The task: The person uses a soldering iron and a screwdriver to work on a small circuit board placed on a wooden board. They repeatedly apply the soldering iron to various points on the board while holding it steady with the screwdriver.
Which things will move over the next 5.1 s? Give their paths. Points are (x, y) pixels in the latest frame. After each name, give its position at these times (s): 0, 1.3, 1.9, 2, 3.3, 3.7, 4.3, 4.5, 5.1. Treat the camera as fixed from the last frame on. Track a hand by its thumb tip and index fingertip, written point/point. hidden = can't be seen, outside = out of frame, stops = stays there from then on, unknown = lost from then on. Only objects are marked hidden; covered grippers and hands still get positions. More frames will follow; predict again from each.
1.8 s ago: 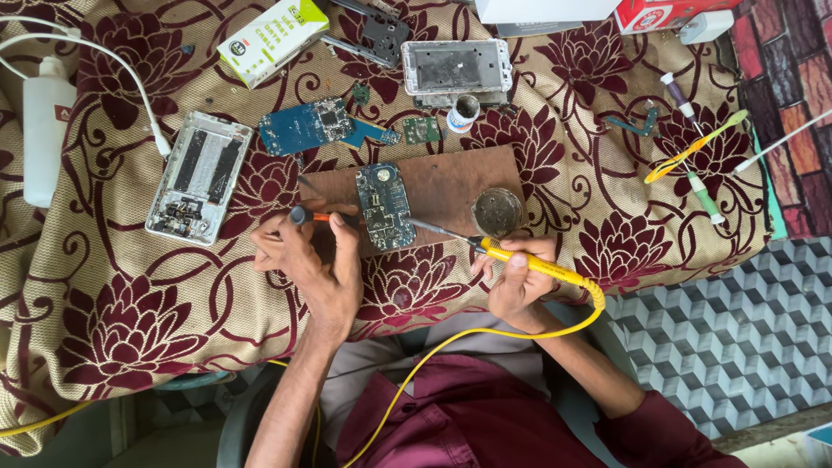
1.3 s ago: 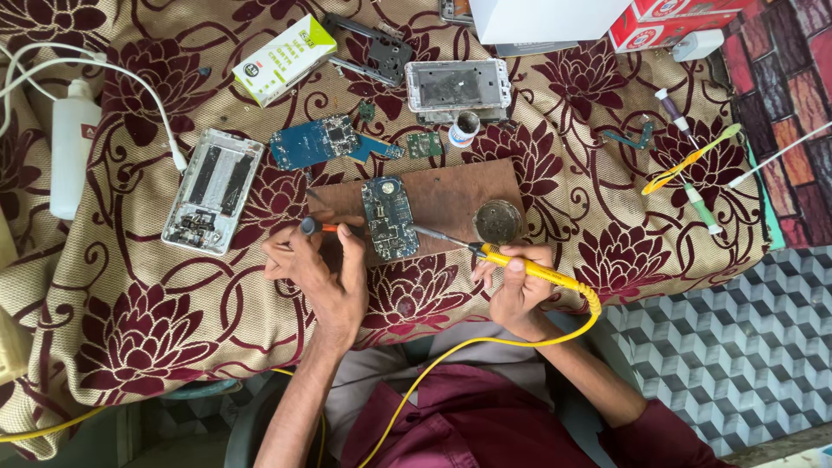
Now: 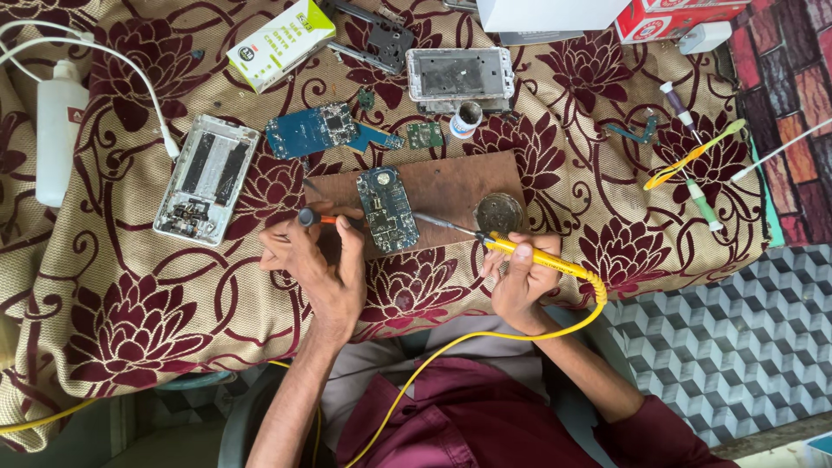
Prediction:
right hand: (522, 249)/(515, 244) (523, 254)/(516, 243) (520, 250)/(514, 241) (519, 252)/(513, 242) (522, 258)/(517, 247) (519, 259)/(514, 249) (518, 259)/(513, 246) (513, 261)/(512, 247) (526, 266)/(519, 256)

